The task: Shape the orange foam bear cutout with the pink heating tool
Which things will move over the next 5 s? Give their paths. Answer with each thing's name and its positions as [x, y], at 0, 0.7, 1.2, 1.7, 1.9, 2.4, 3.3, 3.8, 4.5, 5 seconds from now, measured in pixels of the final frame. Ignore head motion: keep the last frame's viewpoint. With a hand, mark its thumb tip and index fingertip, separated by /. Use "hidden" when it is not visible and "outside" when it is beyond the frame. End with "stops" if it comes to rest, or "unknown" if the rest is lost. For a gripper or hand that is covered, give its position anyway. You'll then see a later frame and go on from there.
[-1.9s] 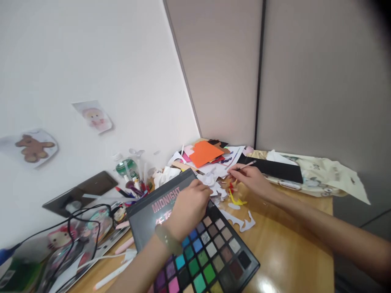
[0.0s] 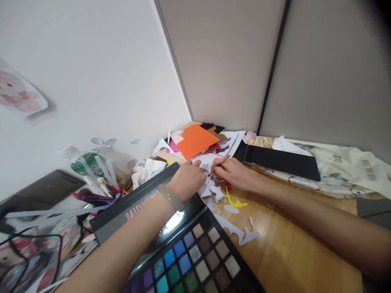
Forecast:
thin pink makeup brush: [220, 164] [220, 162] [219, 163] [228, 153] [233, 148] [214, 131] [378, 169] [317, 245] [294, 237] [384, 251]
white tissue: [147, 170] [147, 170] [147, 170] [147, 170] [147, 170] [147, 170] [147, 170] [268, 233] [274, 234] [283, 232]
left hand: [204, 180]/[200, 183] [204, 180]/[200, 184] [203, 180]/[199, 183] [197, 176]/[199, 181] [178, 151]/[188, 153] [155, 168]/[157, 165] [245, 208]/[248, 199] [279, 252]/[270, 220] [280, 250]/[271, 227] [285, 261]/[272, 221]
right hand: [217, 168]/[216, 176] [218, 167]/[217, 174] [217, 167]/[217, 174] [222, 157]/[219, 164] [226, 149]/[221, 153] [203, 134]/[197, 140] [331, 172]/[320, 178] [300, 242]/[289, 246] [282, 234]/[285, 247] [335, 249]/[326, 254]

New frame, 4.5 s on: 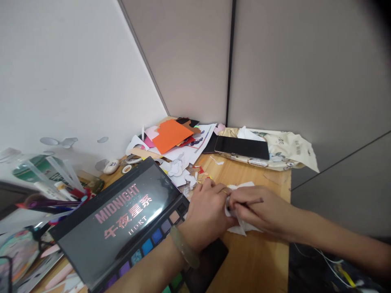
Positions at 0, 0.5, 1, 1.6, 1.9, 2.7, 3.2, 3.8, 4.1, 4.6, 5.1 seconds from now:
thin pink makeup brush: [246, 203] [292, 198] [280, 195] [269, 192] [284, 188] [272, 208] [270, 193] [289, 197] [279, 202] [280, 199] [291, 176]
white tissue: [241, 208] [249, 206] [244, 206] [244, 207] [247, 206] [243, 205] [245, 206] [246, 206] [245, 206] [246, 206] [230, 190]
left hand: [238, 216]/[233, 200] [241, 223]/[233, 196] [250, 218]/[250, 215] [247, 217]/[251, 215] [251, 224]/[256, 219] [251, 225]/[259, 221] [255, 229]/[262, 226] [254, 229]/[261, 226] [254, 230]/[261, 227] [254, 230]/[262, 226] [243, 208]/[248, 203]
right hand: [237, 203]/[240, 212] [267, 204]/[262, 209] unknown

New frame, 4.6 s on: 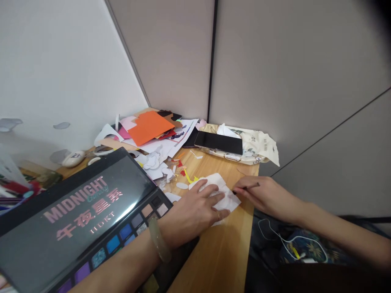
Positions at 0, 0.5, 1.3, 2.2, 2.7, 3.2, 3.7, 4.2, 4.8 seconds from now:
thin pink makeup brush: [246, 188] [256, 166] [256, 177] [226, 192] [216, 187] [217, 178] [207, 183] [206, 186] [210, 176]
white tissue: [217, 195] [204, 181] [198, 175] [202, 179] [199, 179] [197, 175] stops
left hand: [222, 217]/[230, 213] [215, 197]/[220, 193] [231, 196]/[230, 201] [196, 196]/[199, 192] [195, 195]/[198, 191] [194, 191]/[197, 186] stops
right hand: [238, 195]/[237, 202] [244, 171]/[240, 182] [247, 176]/[239, 190] [214, 197]/[210, 203] [204, 194]/[203, 198] [207, 186]/[205, 191] [201, 187]/[202, 188] [200, 189]/[200, 192] [204, 183]/[205, 186]

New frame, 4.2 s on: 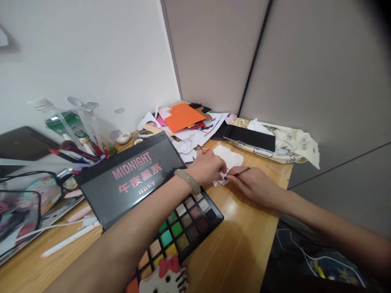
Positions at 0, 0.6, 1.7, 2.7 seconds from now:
thin pink makeup brush: [236, 173] [240, 165] [245, 164] [246, 158]
right hand: [231, 175]/[229, 178] [234, 170]/[233, 174] [238, 166]/[235, 172] [236, 162]/[239, 172]

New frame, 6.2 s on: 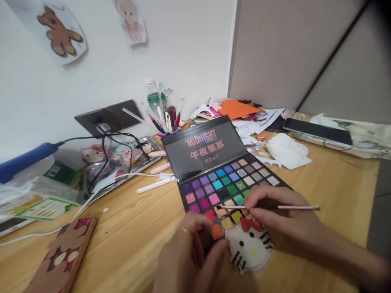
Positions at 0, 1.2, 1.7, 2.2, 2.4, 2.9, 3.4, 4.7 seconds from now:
thin pink makeup brush: [268, 208] [347, 217] [277, 235] [283, 241] [283, 242] [309, 140] [249, 140] [239, 144]
Hello Kitty face foam cutout: [249, 245] [249, 245] [244, 246] [244, 251] [240, 250] [217, 177] [214, 151] [222, 160]
right hand: [249, 210]/[247, 212] [312, 213]/[294, 209] [294, 285]/[257, 226] [285, 263]/[259, 238] [284, 262]/[263, 238] [286, 141]/[267, 134] [237, 150]/[232, 134] [243, 152]/[231, 134]

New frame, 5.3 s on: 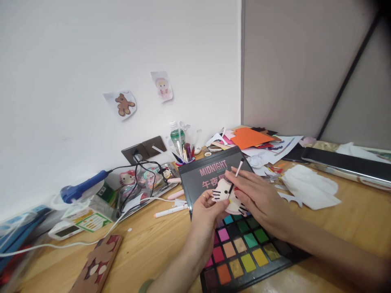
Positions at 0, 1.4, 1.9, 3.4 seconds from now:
thin pink makeup brush: [233, 182] [201, 186] [206, 184] [198, 190]
Hello Kitty face foam cutout: [229, 197] [195, 195] stops
left hand: [229, 199]/[223, 191] [192, 192]/[184, 189] [192, 190]/[184, 190] [192, 196]/[188, 193]
right hand: [238, 191]/[226, 174] [255, 178]/[251, 169] [258, 184]/[253, 175] [208, 193]/[197, 179]

